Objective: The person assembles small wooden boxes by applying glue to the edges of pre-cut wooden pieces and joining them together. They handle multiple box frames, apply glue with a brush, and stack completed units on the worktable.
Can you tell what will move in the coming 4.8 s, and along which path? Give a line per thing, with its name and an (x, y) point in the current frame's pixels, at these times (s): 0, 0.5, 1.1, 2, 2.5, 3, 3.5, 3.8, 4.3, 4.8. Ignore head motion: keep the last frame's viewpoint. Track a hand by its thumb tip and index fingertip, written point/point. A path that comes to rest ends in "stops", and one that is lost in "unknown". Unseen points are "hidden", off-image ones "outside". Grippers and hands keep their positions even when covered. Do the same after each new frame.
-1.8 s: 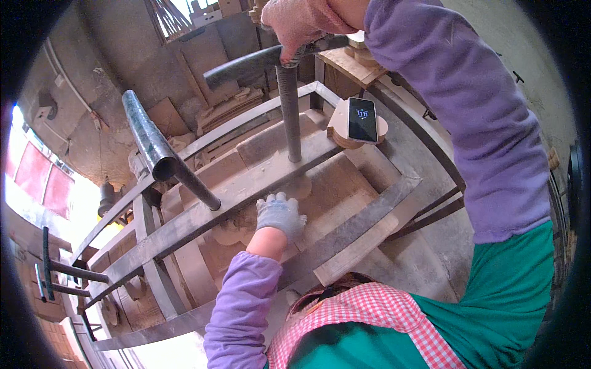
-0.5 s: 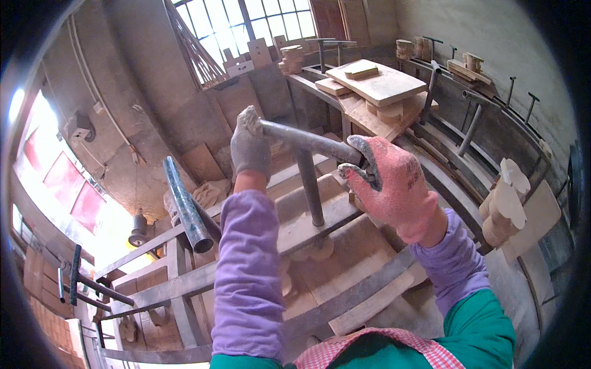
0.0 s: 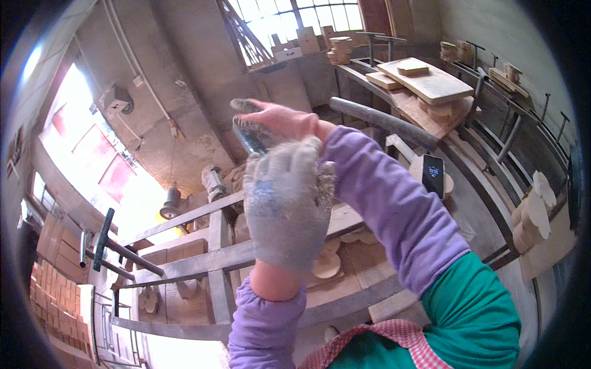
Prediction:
dark metal T-handle press screw: (386, 123) (386, 123) (386, 123) (386, 123) (386, 123) (386, 123) (386, 123) (385, 116) (380, 133) (382, 121)
blue-green T-handle press screw: (252, 143) (257, 167) (265, 152) (238, 178) (263, 176) (269, 155) (288, 164) (276, 167) (280, 193) (248, 140)
left hand: (321, 169)/(312, 143) (249, 128)/(248, 119) (201, 219)/(195, 208) (295, 163)/(241, 133) (227, 108)/(268, 112) (229, 183)/(221, 160) (248, 115)/(249, 103) (208, 157)/(200, 130) (306, 176)/(291, 151) (213, 171)/(221, 150)
right hand: (243, 118)/(241, 115) (279, 230)/(275, 197) (282, 148)/(282, 143) (260, 166)/(256, 142) (252, 203)/(260, 172) (282, 122)/(289, 124) (326, 184)/(323, 143) (395, 128)/(387, 114) (380, 149)/(389, 120) (462, 328)/(473, 315)

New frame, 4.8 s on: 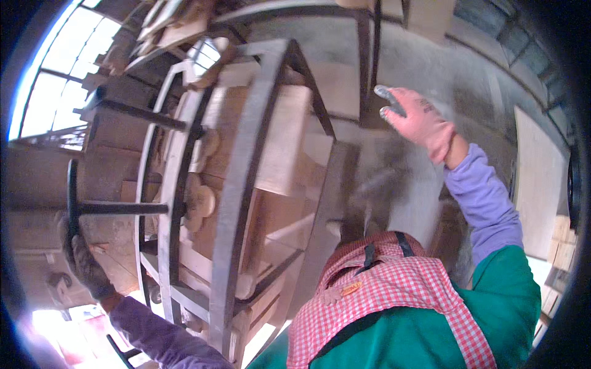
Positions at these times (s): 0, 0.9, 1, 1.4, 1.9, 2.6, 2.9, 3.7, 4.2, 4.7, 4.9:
dark metal T-handle press screw: (98, 100) (98, 100) (98, 100) (98, 100) (98, 100) (98, 100) (98, 100) (98, 100) (95, 100) (85, 121) (85, 121)
blue-green T-handle press screw: (74, 207) hidden hidden hidden hidden (75, 214) (75, 214) (75, 214) (75, 214) (81, 227) (83, 223)
left hand: (79, 244)/(70, 230) (178, 308)/(166, 302) (174, 305)/(164, 301) (174, 301)/(165, 293) (160, 309)/(156, 302) (184, 295)/(177, 295) (196, 282)/(182, 285) (225, 262)/(222, 256) (228, 258)/(225, 255) (233, 258)/(220, 251) (203, 290)/(177, 281)
right hand: (383, 112)/(380, 92) (328, 289)/(326, 289) (327, 288)/(324, 287) (324, 288)/(321, 287) (329, 290)/(325, 285) (346, 277)/(347, 273) (358, 258)/(359, 255) (216, 138)/(189, 88) (106, 95)/(110, 88) (100, 206)/(71, 209) (94, 206)/(78, 209)

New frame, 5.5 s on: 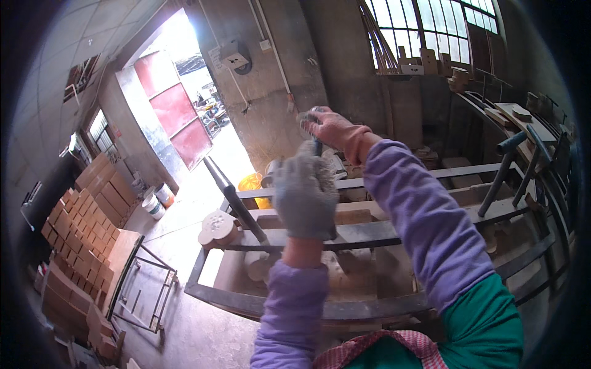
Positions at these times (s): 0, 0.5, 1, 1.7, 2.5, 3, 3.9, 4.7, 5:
dark green T-handle press screw: (316, 148) (322, 159) (316, 161) (315, 160) (315, 160) (315, 160) hidden hidden hidden
grey steel T-handle press screw: (222, 182) (222, 182) (222, 182) (223, 172) (230, 172) hidden hidden hidden hidden
left hand: (322, 161)/(312, 150) (292, 163)/(295, 148) (295, 152)/(288, 134) (253, 173)/(252, 157) (189, 178)/(194, 161) (277, 153)/(284, 130) unknown
right hand: (304, 126)/(307, 120) (336, 136)/(341, 131) (341, 168)/(354, 159) (200, 166)/(202, 171) (261, 151)/(271, 152) (228, 194)/(247, 158) unknown

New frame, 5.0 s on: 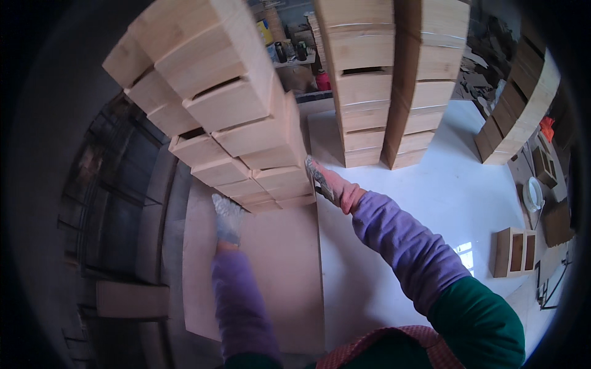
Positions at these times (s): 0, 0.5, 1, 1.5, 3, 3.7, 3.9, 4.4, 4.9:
stack of unglued wooden box frames: (231, 120) (228, 116) (191, 189) (156, 268) (334, 304) (418, 283) (392, 291) (384, 293) (374, 298)
left hand: (224, 197)/(226, 184) (234, 200)/(236, 190) (225, 260)/(224, 250) (221, 312)/(218, 302) (228, 282)/(226, 272) (210, 295)/(207, 287) (200, 298)/(195, 291) (207, 312)/(201, 306) (206, 316)/(196, 308)
right hand: (309, 162)/(299, 167) (307, 175)/(302, 171) (288, 252)/(293, 234) (293, 325)/(300, 296) unknown

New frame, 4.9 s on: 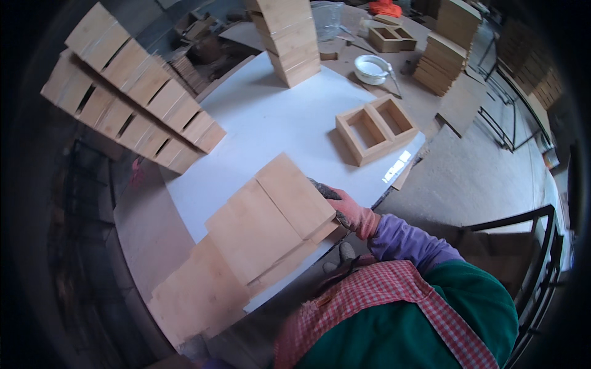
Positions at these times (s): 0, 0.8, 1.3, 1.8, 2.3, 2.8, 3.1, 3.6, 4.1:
stack of unglued wooden box frames: (245, 251) (230, 256) stops
tall stack of glued wooden boxes: (289, 39) (289, 39) (289, 39) (289, 39) (289, 39) (231, 8) (230, 17) (232, 10) outside
pair of wooden box frames: hidden hidden (308, 214) (318, 202) (341, 190) stops
left hand: (178, 334)/(172, 333) (329, 287)/(308, 273) (330, 229)/(318, 222) (342, 223)/(336, 213) (334, 131)/(318, 124) (297, 80)/(298, 84) (296, 79)/(296, 86) (293, 75)/(295, 80) (265, 53)/(247, 57)
right hand: (317, 204)/(307, 192) (385, 155)/(371, 134) (392, 148)/(378, 134) (394, 145)/(381, 137) (398, 97)/(399, 89) (398, 94)/(395, 94) (407, 91)/(398, 86) (400, 102)/(397, 96) (308, 36)/(305, 32)

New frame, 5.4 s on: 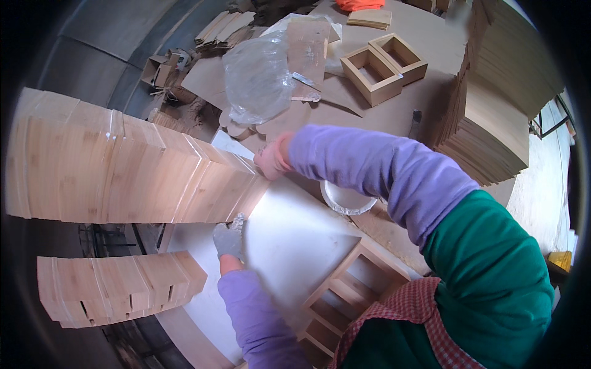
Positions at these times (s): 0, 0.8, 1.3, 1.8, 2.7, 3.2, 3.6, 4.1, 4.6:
tall stack of glued wooden boxes: (134, 171) (121, 161) (150, 181) stops
small glue brush: hidden (389, 206) (389, 206) (381, 187) (369, 175) (360, 168) (361, 166) (366, 187) (383, 240)
rectangular wooden box frame: (371, 275) (371, 275) (371, 275) (371, 275) (363, 289) (361, 284) (363, 276) stops
rectangular wooden box frame: (334, 309) (334, 309) (334, 309) (334, 309) (348, 341) outside stops
left hand: (240, 215)/(232, 223) (247, 213)/(235, 220) (222, 266)/(194, 255) (317, 307)/(287, 297) (343, 278)/(330, 266) (353, 291)/(324, 273) (353, 280)/(326, 262) stops
right hand: (272, 172)/(270, 167) (272, 180)/(271, 169) (354, 184)/(348, 163) (388, 215)/(395, 193) (375, 179)/(370, 163) (363, 177)/(356, 159) (358, 162)/(360, 153) (372, 170)/(364, 169) (396, 220)/(386, 223)

